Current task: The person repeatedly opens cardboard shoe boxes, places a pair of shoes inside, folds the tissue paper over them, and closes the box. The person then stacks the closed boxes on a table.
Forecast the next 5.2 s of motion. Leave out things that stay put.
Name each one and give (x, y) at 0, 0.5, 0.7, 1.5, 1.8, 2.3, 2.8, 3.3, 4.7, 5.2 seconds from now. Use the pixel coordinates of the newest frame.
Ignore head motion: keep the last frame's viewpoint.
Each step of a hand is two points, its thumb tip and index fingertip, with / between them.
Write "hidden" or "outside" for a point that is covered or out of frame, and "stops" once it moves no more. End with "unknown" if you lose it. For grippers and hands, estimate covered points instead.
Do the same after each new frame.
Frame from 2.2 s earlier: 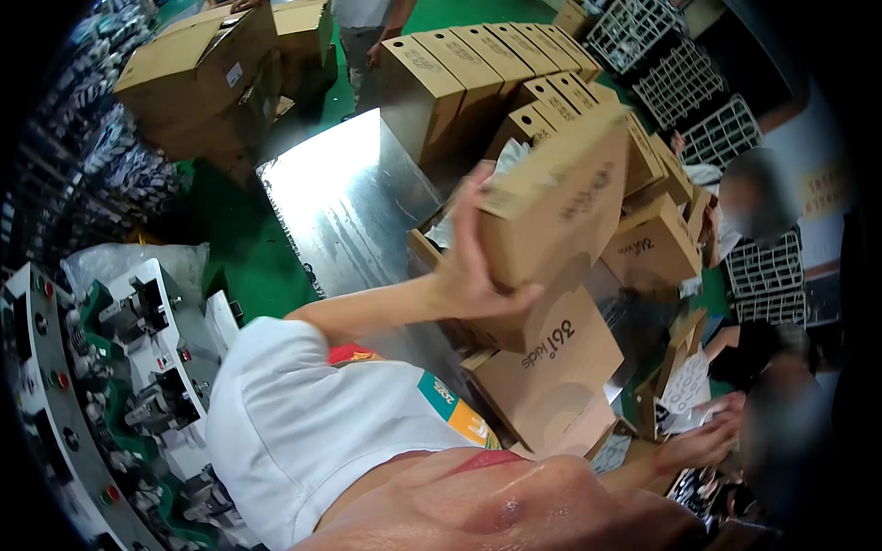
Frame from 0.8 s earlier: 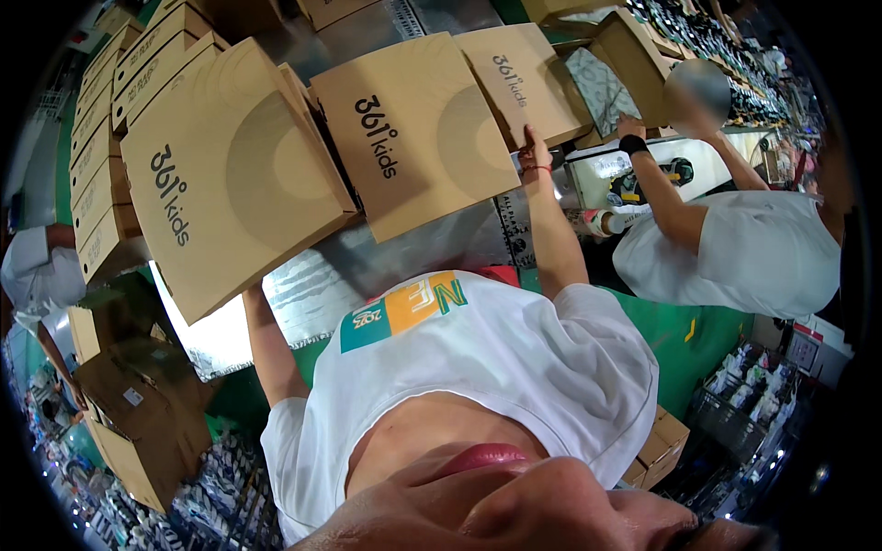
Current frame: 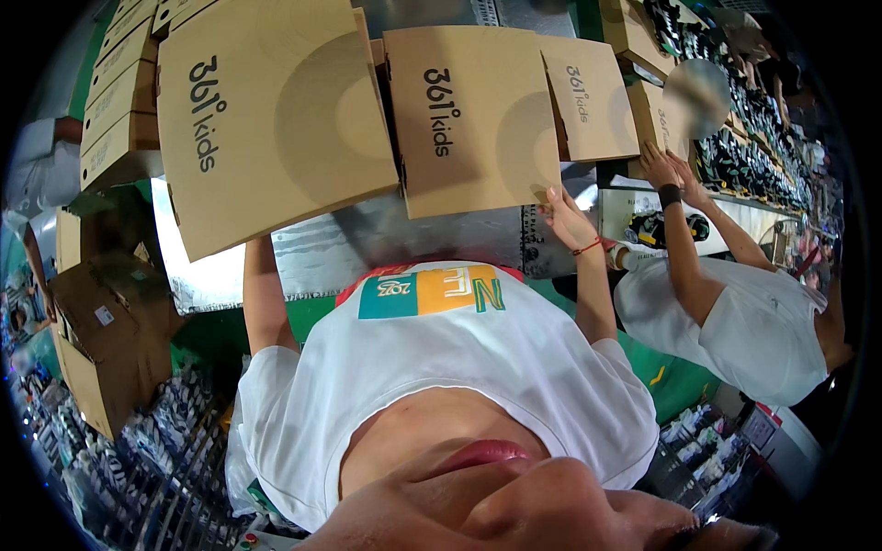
brown 361° kids shoe box: hidden hidden hidden hidden hidden hidden hidden hidden (320, 120) (173, 265)
brown 361° kids shoe box: (590, 99) (590, 99) (587, 99) (617, 117) (657, 129) stops
brown 361° kids shoe box: (471, 120) (471, 120) (471, 120) (471, 120) (471, 120) (496, 88) (557, 90) (563, 115) stops
right hand: (548, 186)/(539, 183) (583, 168)/(567, 162) (572, 139)/(566, 140) (607, 160)/(583, 165) (556, 179)/(543, 182) (574, 143)/(563, 131) (603, 159)/(593, 157) (608, 181)/(590, 169) (405, 88)/(419, 104) (256, 264)/(264, 218)

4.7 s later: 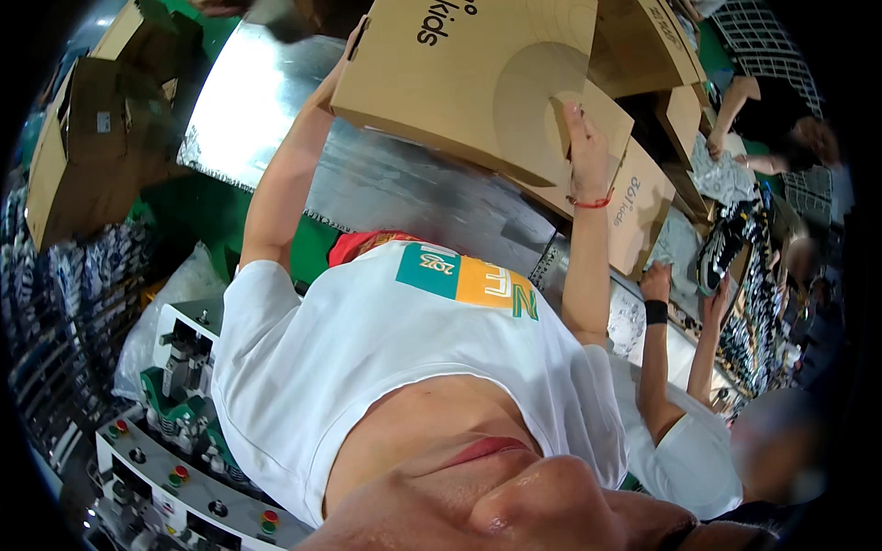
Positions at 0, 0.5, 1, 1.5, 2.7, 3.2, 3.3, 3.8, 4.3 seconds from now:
brown 361° kids shoe box: (466, 76) (244, 95) (301, 135) (301, 135) (301, 135) (313, 117) (320, 116) (346, 102) (356, 96)
brown 361° kids shoe box: hidden (496, 82) (496, 82) (496, 82) (496, 82) (496, 82) (496, 82) (496, 82) (515, 92)
right hand: (561, 107)/(555, 125) (353, 150)/(376, 117) (533, 179)/(526, 174) (557, 200)/(544, 207) (558, 224)/(553, 226) (546, 205)/(546, 201) (543, 203)/(542, 200) (557, 187)/(549, 185) (553, 156)/(543, 160)

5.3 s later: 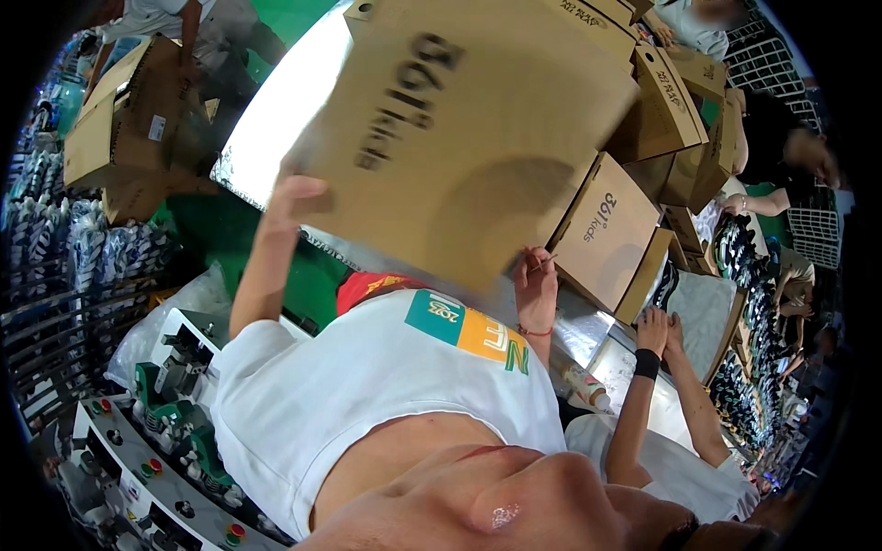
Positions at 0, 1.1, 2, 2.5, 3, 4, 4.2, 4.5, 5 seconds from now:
brown 361° kids shoe box: (399, 151) (399, 151) (399, 151) (399, 151) (437, 176) (462, 186) stops
brown 361° kids shoe box: (606, 230) (606, 230) (627, 248) (643, 250) stops
brown 361° kids shoe box: (462, 138) (295, 115) (292, 120) (296, 118) (335, 136) (359, 140) stops
brown 361° kids shoe box: hidden (522, 172) (522, 172) (528, 176) (562, 207) (575, 217) stops
brown 361° kids shoe box: (415, 41) (415, 41) (415, 41) (415, 41) (413, 41) (409, 42) (419, 43) (402, 28) (412, 117)
left hand: (308, 188)/(320, 124) (248, 150)/(237, 132) (255, 155)/(256, 164) (273, 162)/(271, 159) (317, 182)/(301, 179) (417, 52)/(460, 3) (409, 50)/(467, 5) (392, 19)/outside (206, 40)/outside
right hand: (552, 271)/(534, 250) (528, 263)/(515, 265) (592, 293)/(581, 290) (543, 240)/(536, 243) (575, 281)/(561, 281) (473, 259)/(480, 259) (475, 259)/(482, 258) (474, 255)/(481, 254) (513, 240)/(513, 243)

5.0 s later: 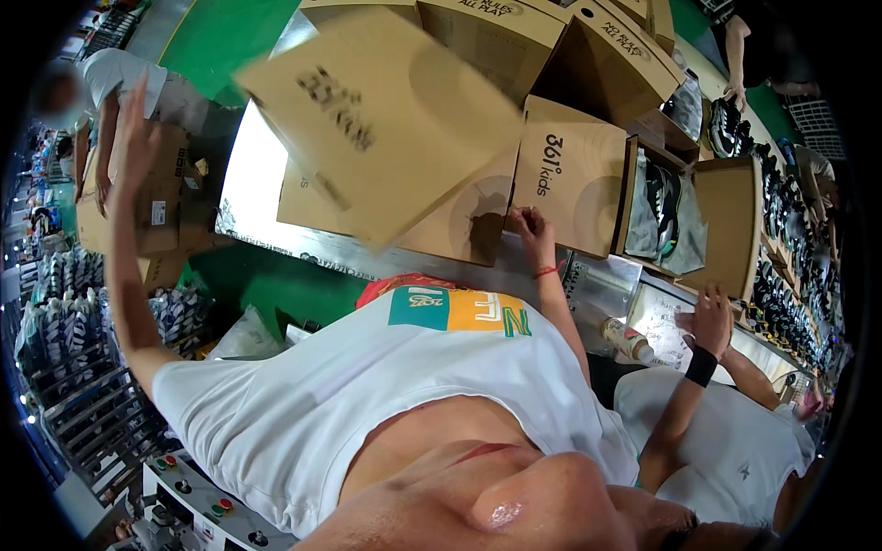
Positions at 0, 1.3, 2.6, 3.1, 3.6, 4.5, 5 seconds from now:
brown 361° kids shoe box: (568, 172) hidden (567, 177) (579, 179) (605, 189) stops
brown 361° kids shoe box: (379, 124) (437, 160) (363, 149) (380, 138) (408, 131) (423, 122) (255, 112)
left hand: (164, 121)/(158, 85) (541, 266)/(579, 244) (284, 195)/(288, 188) (302, 190)/(300, 180) (330, 186)/(324, 175) (340, 127)/(366, 123) (177, 140)/(205, 133)
right hand: (515, 214)/(516, 217) (592, 77)/(600, 92) (553, 225)/(550, 227) (567, 227)/(565, 230) (507, 257)/(493, 268) (479, 170)/(502, 148) (308, 147)/(333, 117)

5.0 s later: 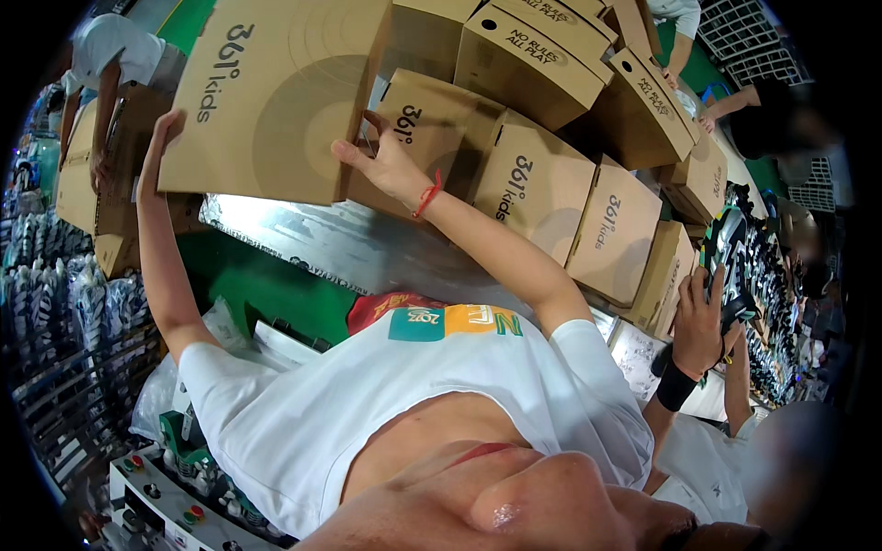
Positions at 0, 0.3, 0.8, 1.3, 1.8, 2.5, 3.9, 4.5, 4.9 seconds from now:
brown 361° kids shoe box: (613, 231) (613, 231) (613, 231) (613, 231) (613, 231) (613, 231) (613, 231) (630, 237) (655, 254)
brown 361° kids shoe box: (276, 96) (297, 140) (318, 141) (311, 139) (291, 135) stops
brown 361° kids shoe box: (526, 72) (526, 72) (523, 68) (526, 59) (458, 152) (341, 257) (625, 251) (511, 170) (521, 168)
left hand: (177, 114)/(210, 110) (252, 126)/(247, 129) (289, 132)/(265, 120) (306, 171)/(284, 152) (298, 145)/(304, 132) (342, 195)/(303, 115) (313, 177)/(270, 159) (295, 157)/(310, 147) (294, 160)/(303, 151)
right hand: (342, 152)/(367, 120) (452, 164)/(457, 154) (564, 103)/(573, 42) (588, 83)/(579, 13) (720, 158)/(724, 131) (591, 191)/(567, 187) (619, 275)/(603, 276) (606, 269)/(602, 267) (634, 283)/(627, 279)

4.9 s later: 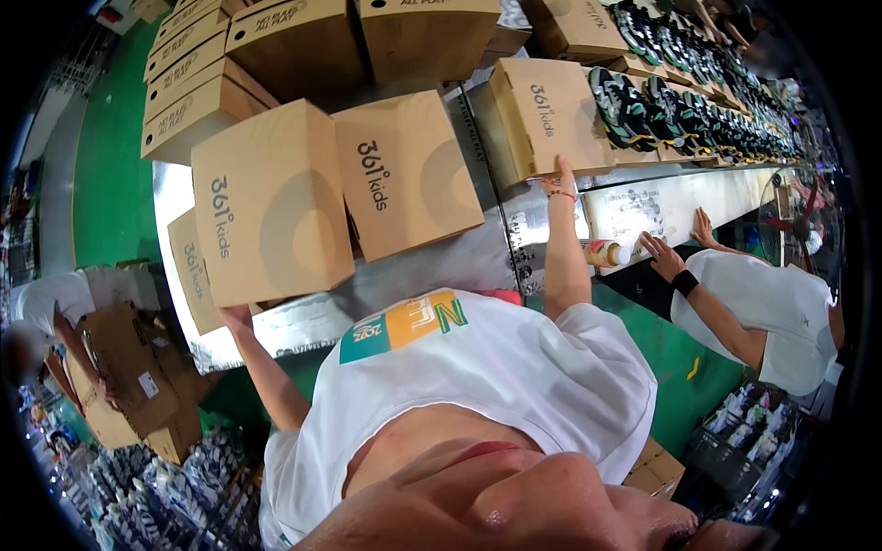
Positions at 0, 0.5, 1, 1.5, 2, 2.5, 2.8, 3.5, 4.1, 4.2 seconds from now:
brown 361° kids shoe box: (407, 172) (407, 172) (412, 159) (475, 134) (489, 126) stops
brown 361° kids shoe box: (551, 117) (504, 131) (504, 131) (504, 131) (504, 131) (504, 131) (504, 131) (504, 131) hidden hidden
brown 361° kids shoe box: (190, 273) (191, 261) (197, 260) (247, 234) (255, 230) (206, 239) stops
brown 361° kids shoe box: (270, 204) (239, 228) (239, 228) (239, 228) (239, 228) (241, 228) (152, 292) (206, 257) stops
left hand: (214, 289)/(219, 275) (206, 279)/(191, 286) (206, 276)/(190, 283) (251, 249)/(223, 256) (264, 219)/(237, 218) (241, 254)/(259, 231) (144, 344)/(153, 320) (183, 285)/(188, 289) (205, 300)/(188, 302) (207, 315)/(189, 315)
right hand: (565, 155)/(557, 156) (465, 221)/(460, 232) (467, 192)/(462, 198) (516, 176)/(509, 184) (498, 159)/(491, 153) (386, 230)/(388, 188) (250, 284)/(246, 228) (404, 149)/(404, 131) (417, 25)/outside (428, 11)/outside

